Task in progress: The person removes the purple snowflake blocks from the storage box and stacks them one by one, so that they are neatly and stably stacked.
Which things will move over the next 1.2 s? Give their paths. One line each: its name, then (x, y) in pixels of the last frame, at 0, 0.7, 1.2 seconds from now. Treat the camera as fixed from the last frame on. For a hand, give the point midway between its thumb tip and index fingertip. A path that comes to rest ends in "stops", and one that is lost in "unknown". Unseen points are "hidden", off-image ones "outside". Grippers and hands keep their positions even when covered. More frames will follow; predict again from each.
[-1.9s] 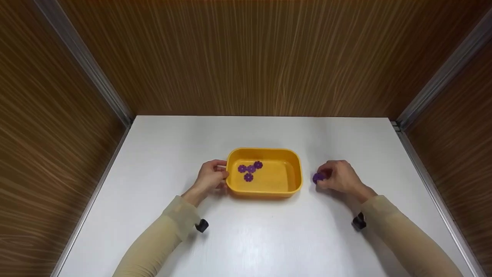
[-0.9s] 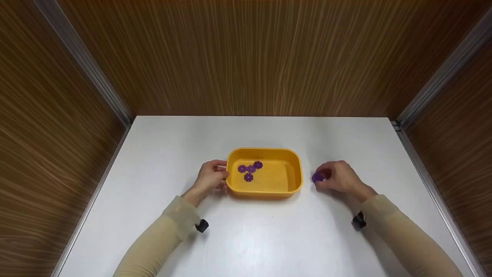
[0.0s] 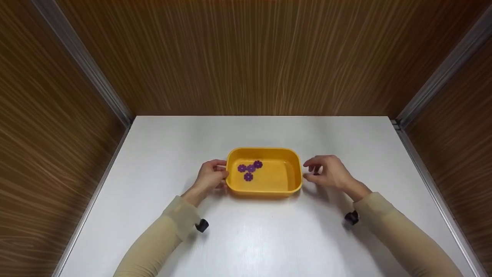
right hand: (308, 170) (283, 167) (271, 166)

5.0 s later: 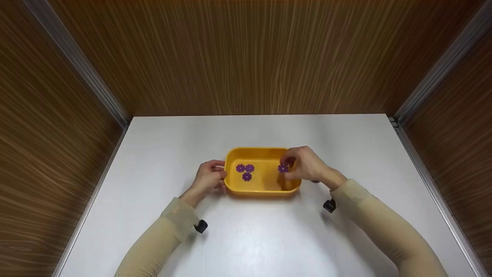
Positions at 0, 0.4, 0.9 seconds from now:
dark purple snowflake block: (283, 168) (291, 167) (301, 166)
right hand: (286, 168) (295, 167) (304, 166)

